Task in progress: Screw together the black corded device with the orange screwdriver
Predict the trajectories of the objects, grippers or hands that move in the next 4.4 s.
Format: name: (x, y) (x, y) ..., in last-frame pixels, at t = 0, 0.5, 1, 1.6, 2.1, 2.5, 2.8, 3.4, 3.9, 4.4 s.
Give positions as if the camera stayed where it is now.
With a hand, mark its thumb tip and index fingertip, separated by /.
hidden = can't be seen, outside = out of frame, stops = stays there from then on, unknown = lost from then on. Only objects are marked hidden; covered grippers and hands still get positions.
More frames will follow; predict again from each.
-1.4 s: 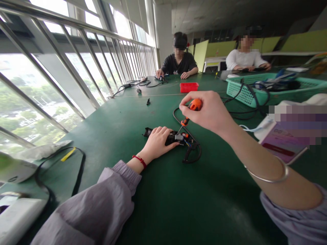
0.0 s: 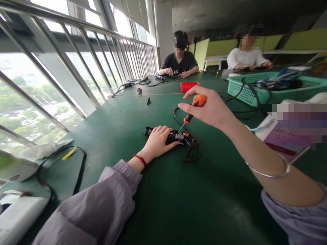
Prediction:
orange and black screwdriver: (192, 113) (190, 112) (190, 111) (196, 118) (206, 160) (217, 153) (215, 153) (214, 153) (214, 153) (222, 159)
right hand: (181, 108)/(185, 103) (182, 113)/(184, 106) (180, 111)/(185, 101) (195, 116)/(198, 102) (208, 164)/(203, 160) (217, 158)/(214, 157) (215, 158)/(213, 156) (216, 156)/(216, 145) (215, 154)/(217, 144) (221, 159)/(218, 160)

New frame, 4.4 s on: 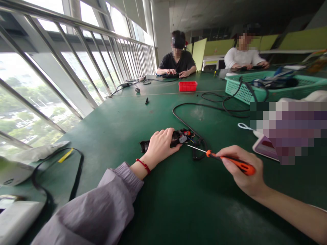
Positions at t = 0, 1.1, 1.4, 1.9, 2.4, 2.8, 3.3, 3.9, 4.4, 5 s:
orange and black screwdriver: (221, 159) (216, 151) (216, 151) (216, 151) (216, 145) (217, 146) (215, 151) (215, 153) (202, 173) (201, 173)
black corded device: (167, 140) (166, 139) (166, 139) (166, 139) (166, 139) (166, 139) (166, 139) (166, 139) (142, 138) (106, 134)
left hand: (179, 144)/(174, 134) (177, 142)/(172, 132) (177, 142)/(172, 132) (177, 142)/(172, 132) (177, 142)/(172, 131) (177, 142)/(172, 132) (177, 142)/(172, 132) (177, 143)/(172, 132) (151, 138)/(147, 129) (113, 133)/(110, 127)
right hand: (220, 158)/(217, 160) (219, 151)/(212, 146) (217, 151)/(220, 137) (215, 151)/(216, 143) (218, 153)/(224, 137) (216, 154)/(224, 136) (216, 153)/(220, 141) (212, 158)/(209, 155) (202, 186)/(197, 181) (202, 187)/(196, 182)

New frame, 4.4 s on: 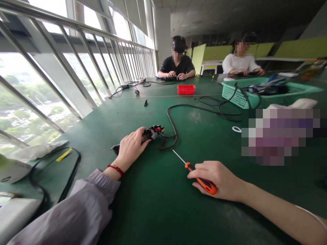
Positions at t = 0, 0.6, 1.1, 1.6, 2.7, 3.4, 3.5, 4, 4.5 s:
orange and black screwdriver: (196, 174) (195, 174) (194, 172) (200, 152) stops
black corded device: (140, 139) (105, 134) (101, 130) (167, 134) stops
left hand: (148, 139)/(144, 130) (111, 134)/(109, 127) (112, 130)/(107, 121) (171, 139)/(172, 128) (126, 137)/(129, 137) (131, 136)/(134, 135) (132, 136)/(134, 135) (135, 138)/(137, 139) (177, 153)/(176, 155)
right hand: (195, 186)/(191, 181) (196, 186)/(190, 182) (194, 185)/(189, 180) (196, 159)/(194, 155) (197, 164)/(192, 159) stops

